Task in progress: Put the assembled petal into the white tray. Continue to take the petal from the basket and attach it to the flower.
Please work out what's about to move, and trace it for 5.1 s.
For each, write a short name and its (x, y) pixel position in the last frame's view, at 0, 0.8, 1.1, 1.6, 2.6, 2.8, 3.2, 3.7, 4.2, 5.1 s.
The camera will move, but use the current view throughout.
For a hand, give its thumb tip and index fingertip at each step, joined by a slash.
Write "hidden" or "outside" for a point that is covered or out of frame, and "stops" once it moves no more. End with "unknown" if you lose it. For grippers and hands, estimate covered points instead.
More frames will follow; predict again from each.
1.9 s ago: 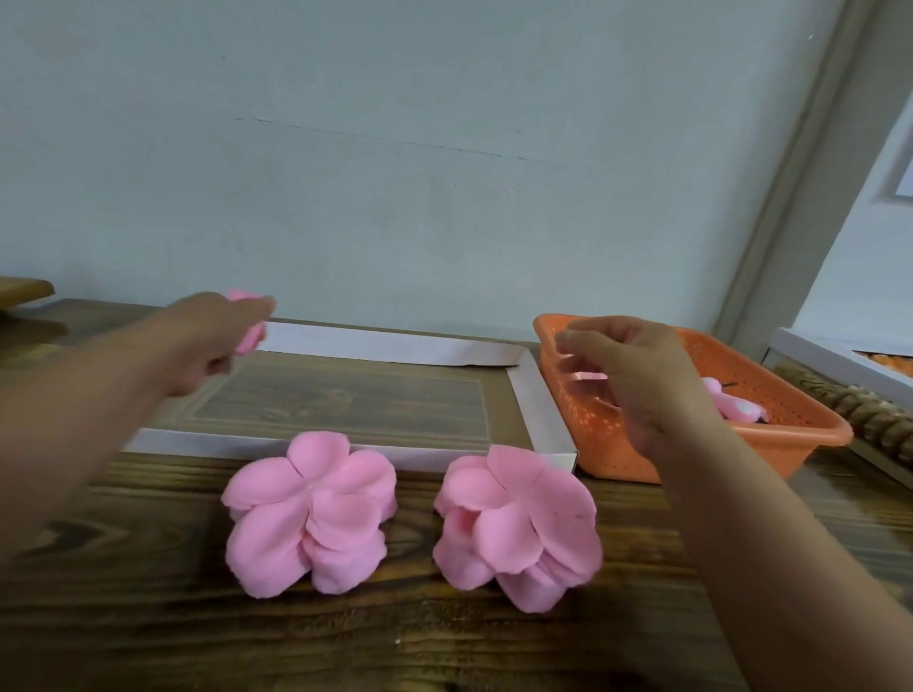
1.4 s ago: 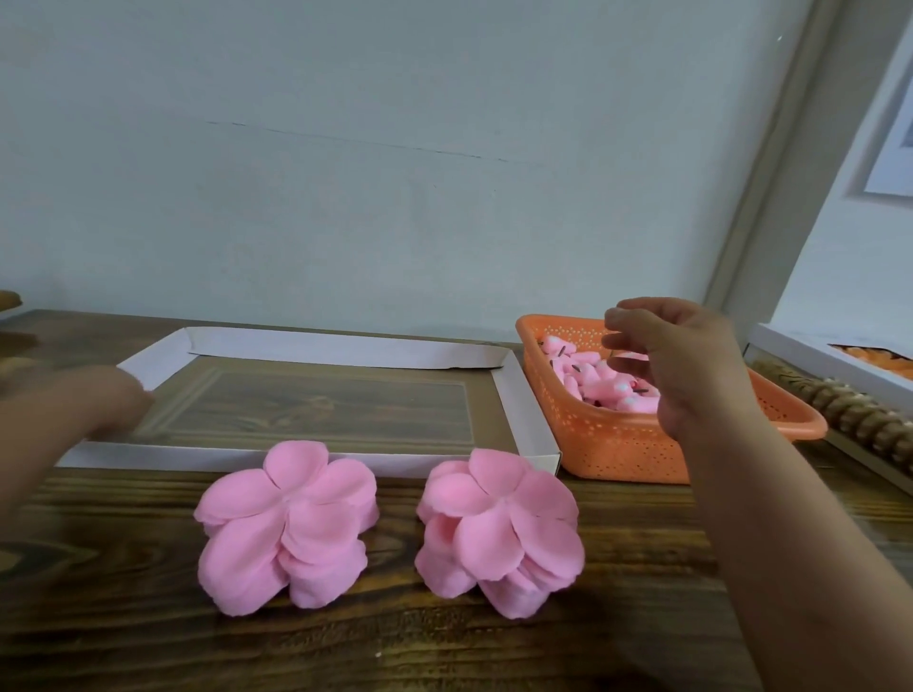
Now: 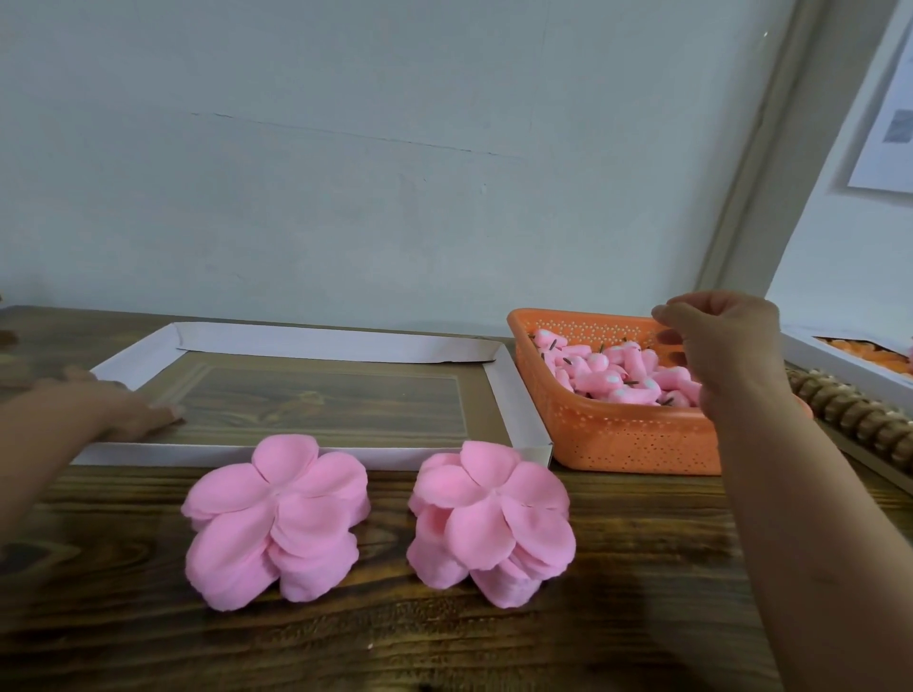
pink five-lobed petal sheet: (277, 495) (277, 495) (277, 495) (277, 495) (277, 495) (277, 495) (284, 492) (317, 434) (398, 409) (454, 399)
pink bud with green stem: hidden hidden hidden hidden hidden hidden hidden (614, 342) (485, 379) (460, 364)
left hand: (167, 397)/(103, 393) (136, 399)/(117, 390) (146, 397)/(100, 388) (174, 401)/(102, 374) (345, 469)/(356, 404) (326, 478)/(342, 446) (320, 440)/(325, 455) (336, 370)/(337, 385) (386, 336)/(392, 351) (448, 370)/(460, 375)
right hand: (655, 313)/(658, 311) (622, 401)/(633, 396) (621, 396)/(625, 394) (634, 405)/(633, 394) (657, 387)/(654, 391) (653, 370)/(649, 373) (642, 366)/(638, 369) (618, 337)/(604, 335) (484, 390)/(466, 361) (459, 346)/(451, 350)

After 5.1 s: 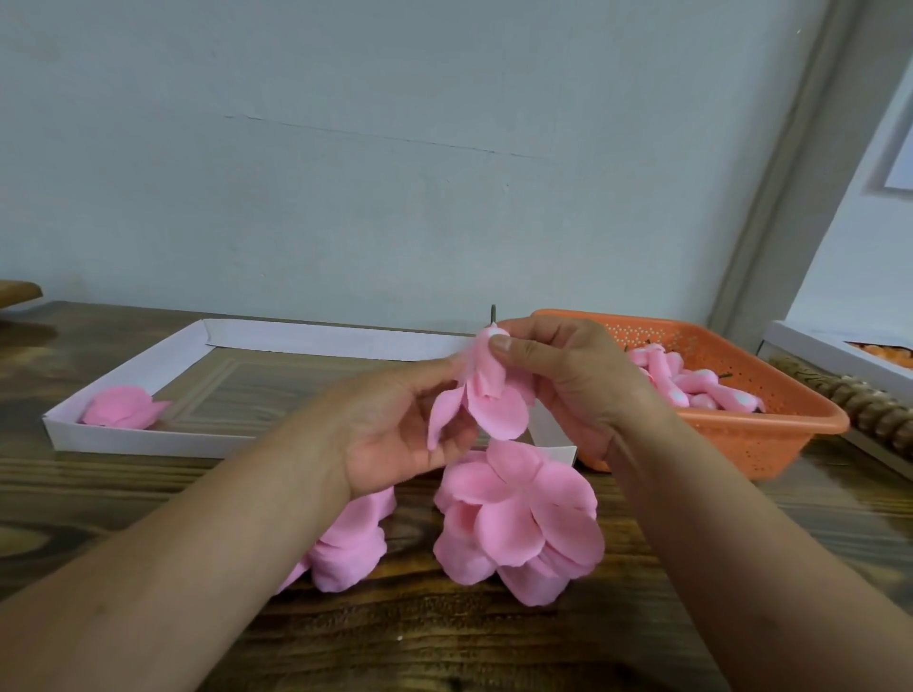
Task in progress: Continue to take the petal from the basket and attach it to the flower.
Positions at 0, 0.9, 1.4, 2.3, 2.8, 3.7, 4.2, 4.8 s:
pink five-lobed petal sheet: (482, 397) (435, 363) (443, 385) (470, 367) (468, 384) (454, 377) (460, 396) (431, 396)
pink bud with green stem: (489, 361) (530, 337) (514, 374) (526, 351) (517, 359) (496, 348) (488, 365) (455, 387)
left hand: (478, 367)/(488, 373) (470, 368)/(472, 347) (466, 399)/(460, 395) (490, 371)/(491, 356) (477, 383)/(481, 374) (434, 369)/(453, 347) (457, 383)/(467, 351) (440, 364)/(442, 365)
right hand: (488, 343)/(480, 348) (539, 315)/(503, 313) (503, 359)/(480, 350) (517, 338)/(498, 341) (504, 343)/(493, 349) (502, 349)/(485, 340) (497, 361)/(473, 350) (458, 389)/(439, 376)

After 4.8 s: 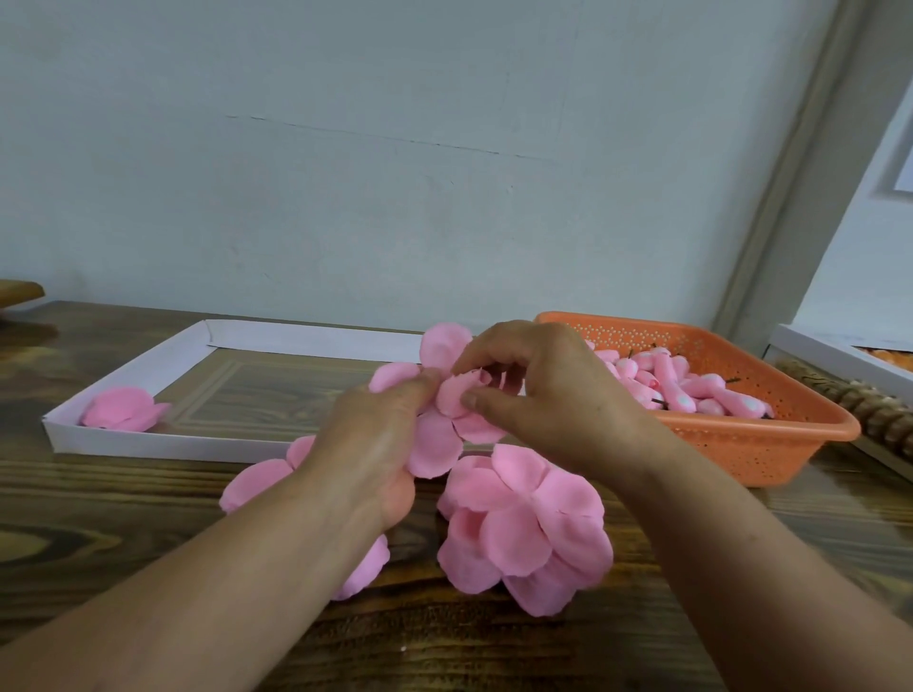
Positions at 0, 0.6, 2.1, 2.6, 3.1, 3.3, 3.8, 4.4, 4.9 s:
pink five-lobed petal sheet: (435, 399) (438, 403) (458, 407) (472, 420) (464, 425) (466, 423) (459, 436) (466, 440) (468, 443)
pink bud with green stem: (461, 392) (464, 396) (477, 385) (487, 390) (480, 400) (478, 403) (468, 424) (473, 417) (477, 419)
left hand: (445, 368)/(447, 369) (443, 382)/(453, 376) (487, 387)/(492, 380) (481, 397)/(490, 392) (483, 404)/(481, 400) (460, 411)/(482, 411) (450, 401)/(474, 409) (443, 371)/(473, 407) (472, 393)/(501, 413)
right hand: (464, 394)/(444, 381) (467, 393)/(462, 380) (483, 393)/(481, 379) (479, 401)/(486, 393) (473, 416)/(469, 397) (480, 403)/(479, 396) (476, 419)/(460, 415) (477, 413)/(480, 396) (471, 419)/(484, 401)

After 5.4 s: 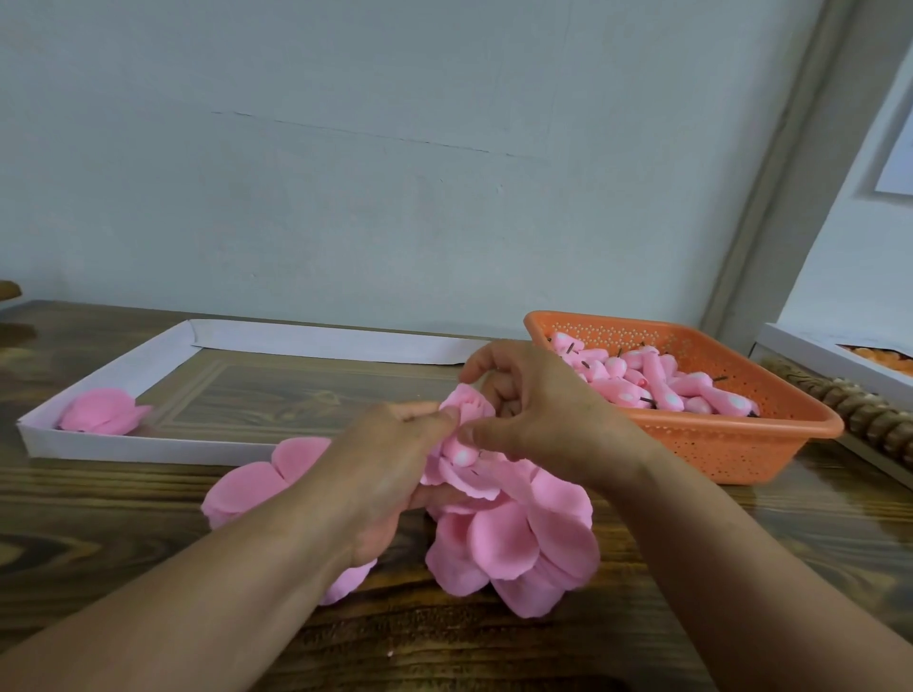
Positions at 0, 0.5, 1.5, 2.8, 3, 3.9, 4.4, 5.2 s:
pink five-lobed petal sheet: (458, 455) (454, 451) (446, 431) (476, 444) (481, 451) (488, 475) (475, 452) (461, 476)
pink bud with green stem: (464, 435) (466, 428) (470, 414) (473, 415) (476, 418) (479, 442) (480, 427) (457, 459)
left hand: (458, 412)/(487, 428) (454, 397)/(488, 426) (456, 430)/(467, 425) (443, 355)/(489, 418) (466, 419)/(477, 423) (483, 436)/(486, 442) (472, 403)/(490, 430) (458, 422)/(489, 449)
right hand: (457, 436)/(461, 388) (463, 428)/(482, 412) (490, 389)/(488, 404) (469, 391)/(471, 398) (472, 391)/(486, 401) (472, 420)/(476, 413) (479, 403)/(483, 398) (451, 444)/(456, 436)

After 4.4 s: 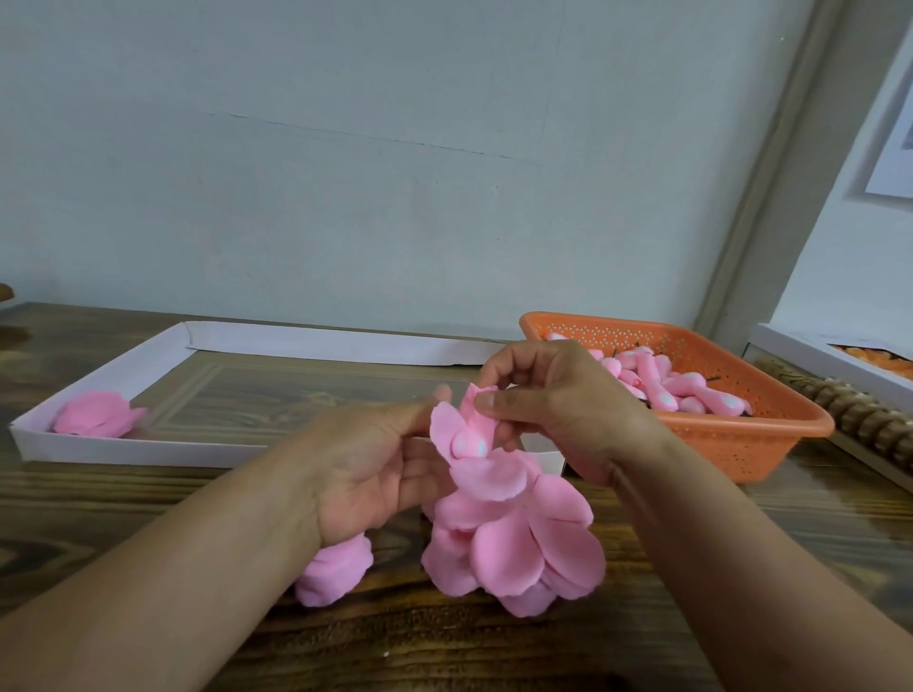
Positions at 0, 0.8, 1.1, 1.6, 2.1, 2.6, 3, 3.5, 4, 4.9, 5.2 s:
pink five-lobed petal sheet: (471, 452) (456, 477) (453, 481) (454, 494) (460, 433) (451, 454) (458, 451) (450, 464) (469, 426) (469, 411) (468, 417)
pink bud with green stem: (475, 428) (452, 460) (453, 462) (449, 475) (470, 413) (461, 431) (468, 430) (464, 441) (480, 408) hidden hidden
left hand: (467, 404)/(485, 431) (454, 423)/(484, 450) (431, 345)/(498, 439) (450, 340)/(502, 457) (475, 395)/(483, 414) (455, 389)/(482, 448) (469, 419)/(484, 436) (472, 448)/(485, 441) (421, 449)/(465, 421) (476, 439)/(479, 420) (468, 413)/(458, 409)
right hand: (474, 404)/(478, 399) (447, 445)/(452, 437) (439, 449)/(436, 446) (432, 456)/(432, 459) (479, 392)/(487, 390) (452, 402)/(467, 401) (466, 405)/(460, 384) (453, 408)/(456, 404) (489, 389)/(494, 384) (496, 391)/(492, 389) (483, 395)/(487, 394)

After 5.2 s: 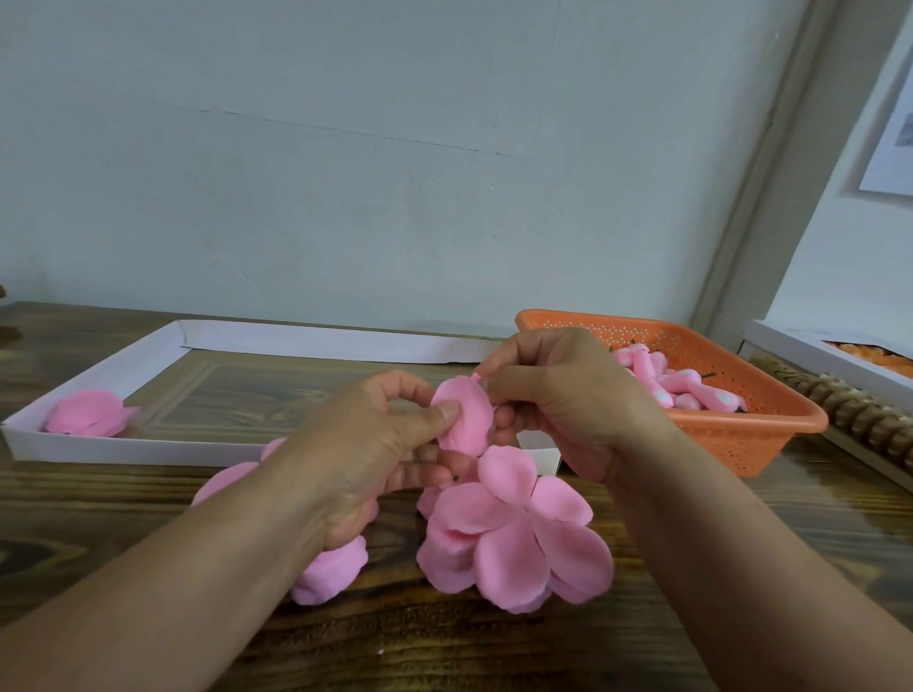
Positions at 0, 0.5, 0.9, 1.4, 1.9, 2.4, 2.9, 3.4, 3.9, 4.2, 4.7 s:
pink five-lobed petal sheet: (462, 414) (474, 412) (478, 407) (466, 414) (459, 417) (470, 415) (464, 408) (456, 392) (450, 387) stops
pink bud with green stem: hidden hidden hidden hidden hidden hidden (464, 405) (456, 392) (450, 387) stops
left hand: (462, 411)/(452, 406) (460, 411)/(482, 395) (459, 418)/(470, 377) (459, 413)/(452, 410) (442, 400)/(434, 407) (464, 412)/(484, 396) (465, 413)/(489, 410) (451, 397)/(476, 388) (444, 387)/(467, 381) stops
right hand: (477, 393)/(481, 391) (480, 386)/(481, 384) (484, 384)/(483, 385) (470, 391)/(475, 391) (459, 393)/(464, 395) (467, 387)/(471, 393) (477, 370)/(465, 361) (464, 366)/(481, 390) (483, 383)/(479, 377) (453, 376)/(467, 396) (454, 384)/(466, 390)

